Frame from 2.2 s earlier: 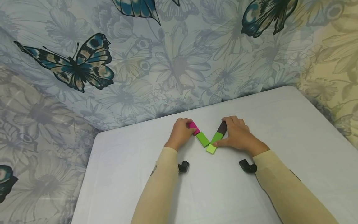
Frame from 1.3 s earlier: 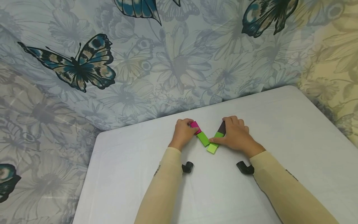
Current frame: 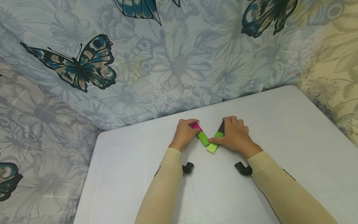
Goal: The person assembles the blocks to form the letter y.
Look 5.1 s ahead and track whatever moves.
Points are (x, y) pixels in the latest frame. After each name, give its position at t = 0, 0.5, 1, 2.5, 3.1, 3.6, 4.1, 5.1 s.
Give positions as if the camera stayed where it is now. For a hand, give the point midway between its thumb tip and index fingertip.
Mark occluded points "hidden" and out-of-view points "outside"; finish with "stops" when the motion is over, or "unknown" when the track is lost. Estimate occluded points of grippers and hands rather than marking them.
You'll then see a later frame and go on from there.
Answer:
left hand: (204, 125) (203, 127) (203, 128) (202, 125) (182, 132) (170, 150) (178, 161) (181, 165)

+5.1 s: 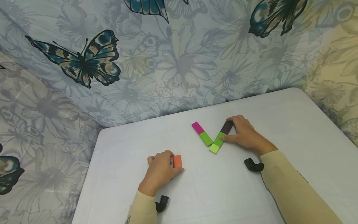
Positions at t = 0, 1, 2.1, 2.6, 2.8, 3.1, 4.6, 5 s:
orange block: (177, 162) (198, 171) (209, 160) (209, 159) stops
left hand: (183, 164) (203, 175) (212, 164) stops

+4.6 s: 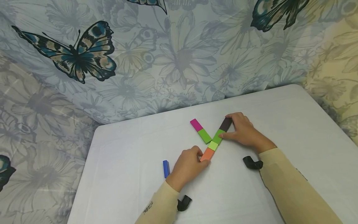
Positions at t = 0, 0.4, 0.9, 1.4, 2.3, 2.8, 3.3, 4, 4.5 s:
blue block: (166, 169) (166, 169) (166, 169) (166, 169) (166, 169) (165, 170) (165, 172) (166, 167) (171, 175)
left hand: (210, 160) (211, 160) (210, 159) (194, 148) (174, 161) (175, 173) (169, 177) (166, 171) (174, 179)

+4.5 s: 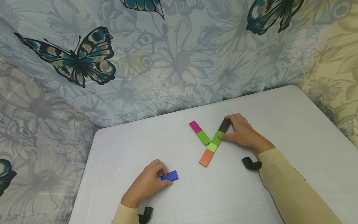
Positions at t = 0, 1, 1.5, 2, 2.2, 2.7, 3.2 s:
blue block: (170, 177) (185, 179) (194, 174) (196, 172) stops
left hand: (173, 180) (189, 183) (198, 177) (199, 176) stops

